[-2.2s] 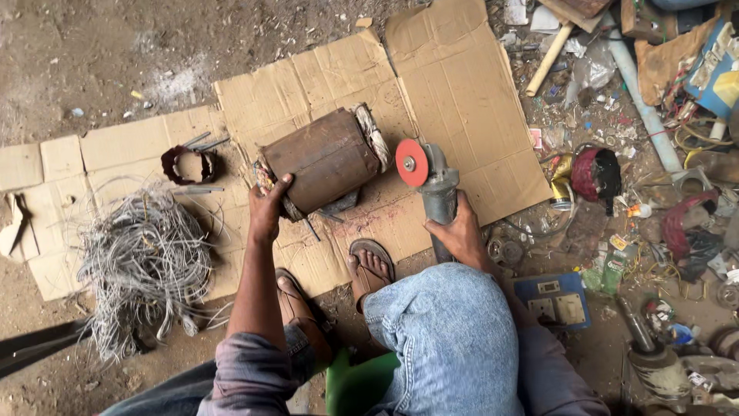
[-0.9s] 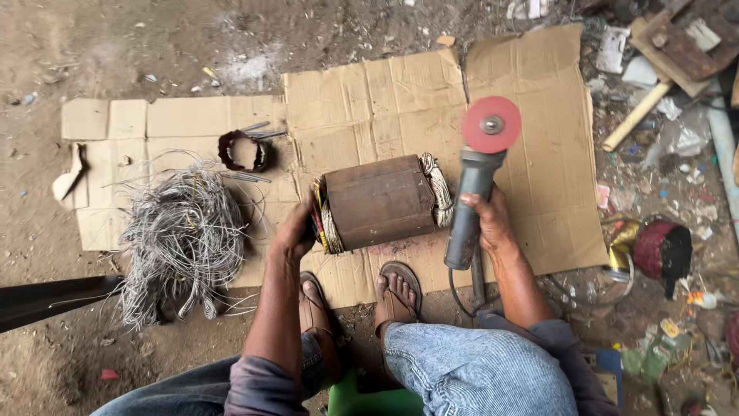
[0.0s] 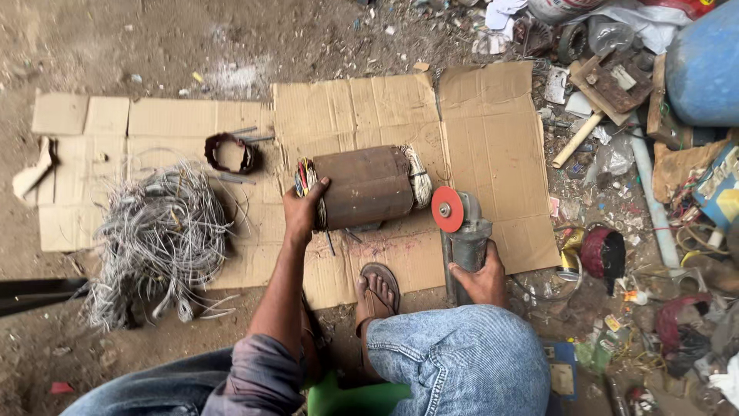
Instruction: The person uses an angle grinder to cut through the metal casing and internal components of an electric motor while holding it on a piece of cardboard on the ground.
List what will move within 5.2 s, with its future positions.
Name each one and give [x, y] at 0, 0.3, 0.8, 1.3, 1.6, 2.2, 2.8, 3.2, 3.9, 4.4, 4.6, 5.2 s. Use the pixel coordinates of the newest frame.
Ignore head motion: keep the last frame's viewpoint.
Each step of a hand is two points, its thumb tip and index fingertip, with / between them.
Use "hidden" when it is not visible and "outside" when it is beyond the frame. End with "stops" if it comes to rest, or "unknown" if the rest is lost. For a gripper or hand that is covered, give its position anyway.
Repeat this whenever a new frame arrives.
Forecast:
grey angle grinder with red disc: [466, 243] [462, 245] [470, 254] [465, 228] [465, 225] [469, 224] [472, 251] [460, 243] [457, 243] [469, 216] [457, 195] [456, 185]
left hand: [324, 183]/[319, 184] [326, 188]/[315, 189] [324, 193]/[317, 192] [322, 196]/[309, 195] [322, 196]/[305, 197] [323, 192]/[298, 195] [321, 182]/[314, 186] [321, 178]/[314, 183] [319, 180]/[309, 185] [309, 187]/[300, 183] [328, 205]/[319, 197] [327, 171]/[322, 189]
right hand: [452, 266]/[472, 243] [448, 267]/[471, 245] [452, 273]/[470, 254] [453, 249]/[470, 225] [453, 247]/[469, 223] [456, 247]/[473, 225] [457, 272]/[472, 251] [448, 265]/[470, 240] [446, 265]/[470, 240] [459, 223]/[463, 203] [450, 204]/[450, 184] [451, 191]/[451, 178]

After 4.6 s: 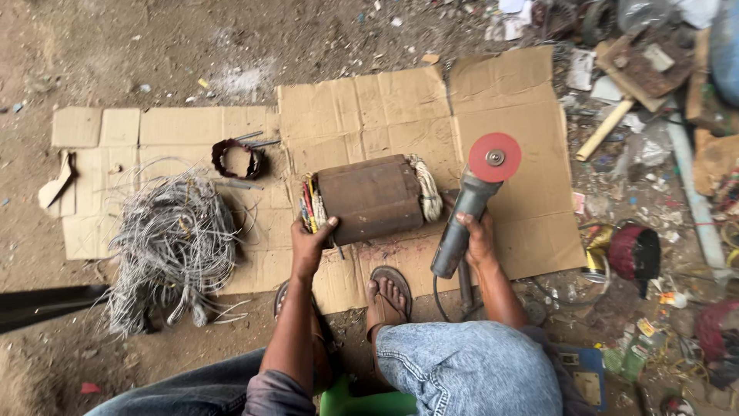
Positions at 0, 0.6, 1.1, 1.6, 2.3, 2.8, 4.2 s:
grey angle grinder with red disc: [469, 206] [468, 195] [500, 233] [508, 262] [481, 263] [485, 250] [472, 235]
left hand: [334, 219]/[326, 210] [332, 184]/[329, 200] [327, 169]/[326, 190] [330, 173]/[322, 205] [332, 199]/[331, 203] [323, 181]/[319, 204] [332, 189]/[328, 205]
right hand: [461, 216]/[463, 193] [461, 203]/[463, 187] [483, 249]/[500, 225] [492, 278]/[505, 262] [465, 290]/[486, 264] [472, 276]/[497, 246] [461, 264]/[490, 233]

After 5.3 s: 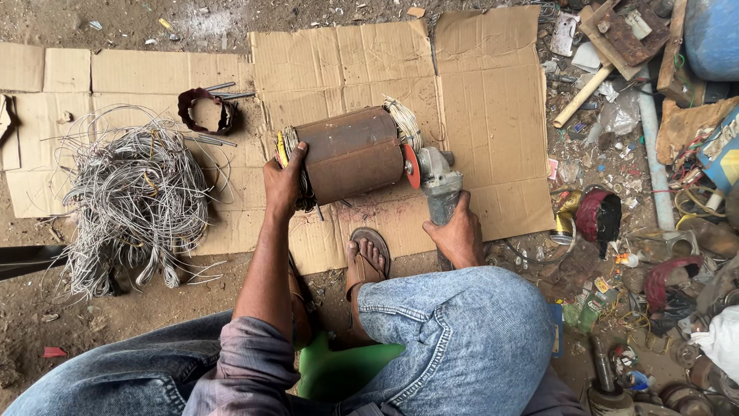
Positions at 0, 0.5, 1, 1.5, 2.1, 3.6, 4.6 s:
grey angle grinder with red disc: [441, 194] [441, 196] [442, 197] [437, 208] [448, 196] [447, 196] [475, 208]
right hand: [426, 222]/[458, 196] [425, 225]/[457, 199] [425, 224]/[456, 199] [423, 234]/[454, 212] [433, 222]/[462, 197] [433, 226]/[466, 202] [458, 231]/[483, 210]

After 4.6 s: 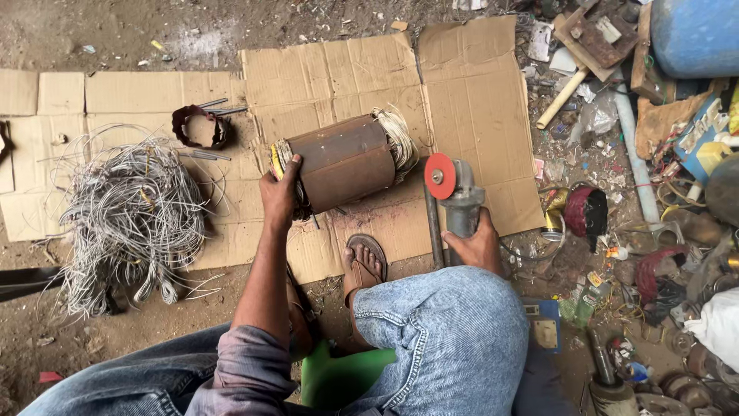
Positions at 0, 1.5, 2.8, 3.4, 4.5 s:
grey angle grinder with red disc: [461, 210] [439, 182] [449, 192] [447, 190] [435, 194]
right hand: [445, 233]/[468, 212] [430, 214]/[464, 187] [433, 216]/[461, 195] [437, 219]/[461, 194] [424, 223]/[454, 203]

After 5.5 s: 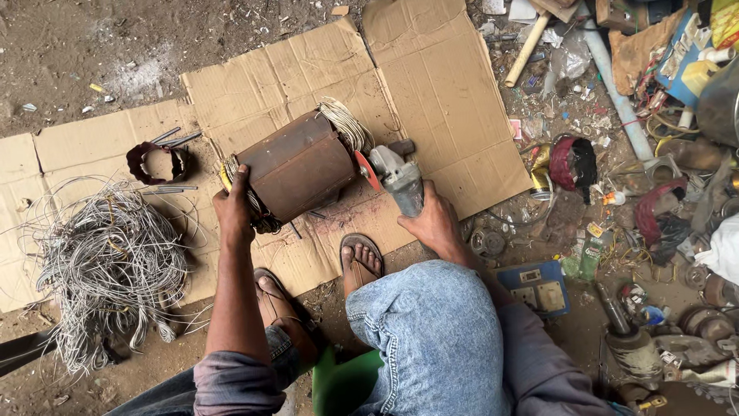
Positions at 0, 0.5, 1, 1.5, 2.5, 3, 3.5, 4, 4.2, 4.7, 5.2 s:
rusty cylindrical motor stator with wire windings: [297, 166] [298, 167] [298, 169] [298, 167] [306, 171] stops
grey angle grinder with red disc: [404, 187] [398, 184] [403, 187] [431, 199] [402, 135] [433, 176] [413, 208] [407, 211] stops
left hand: [243, 167]/[250, 186] [246, 171]/[252, 184] [247, 170]/[248, 187] [244, 202]/[234, 191] [264, 181]/[262, 207] [253, 161]/[260, 179] [255, 163]/[255, 181] [252, 162]/[243, 184] [251, 159]/[237, 183] [250, 162]/[240, 184] [252, 160]/[253, 182]
right hand: [401, 217]/[422, 189] [393, 212]/[419, 184] [400, 222]/[423, 191] [420, 219]/[426, 202] [395, 147]/[395, 130] [416, 188]/[426, 166] [409, 242]/[429, 210] [403, 244]/[426, 212] [402, 244]/[425, 212] stops

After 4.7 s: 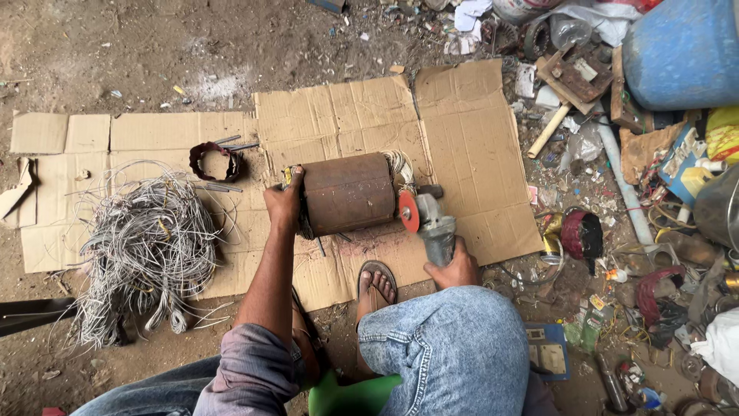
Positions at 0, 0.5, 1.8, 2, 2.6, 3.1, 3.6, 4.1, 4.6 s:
grey angle grinder with red disc: [436, 236] [433, 236] [434, 229] [434, 228] [435, 227] [450, 248] [439, 229] [437, 225] [436, 221]
left hand: [301, 172]/[283, 191] [303, 170]/[295, 191] [305, 175]/[292, 194] [305, 174]/[290, 192] [302, 174]/[282, 189] [302, 165]/[290, 186] [303, 167]/[299, 191] [303, 169]/[292, 188] [305, 166]/[286, 180]
right hand: [428, 266]/[451, 241] [423, 265]/[449, 242] [423, 258]/[454, 236] [424, 258]/[454, 235] [427, 262]/[454, 238] [446, 280]/[453, 250] [433, 259]/[450, 230] [430, 254]/[454, 225] [426, 246]/[454, 233]

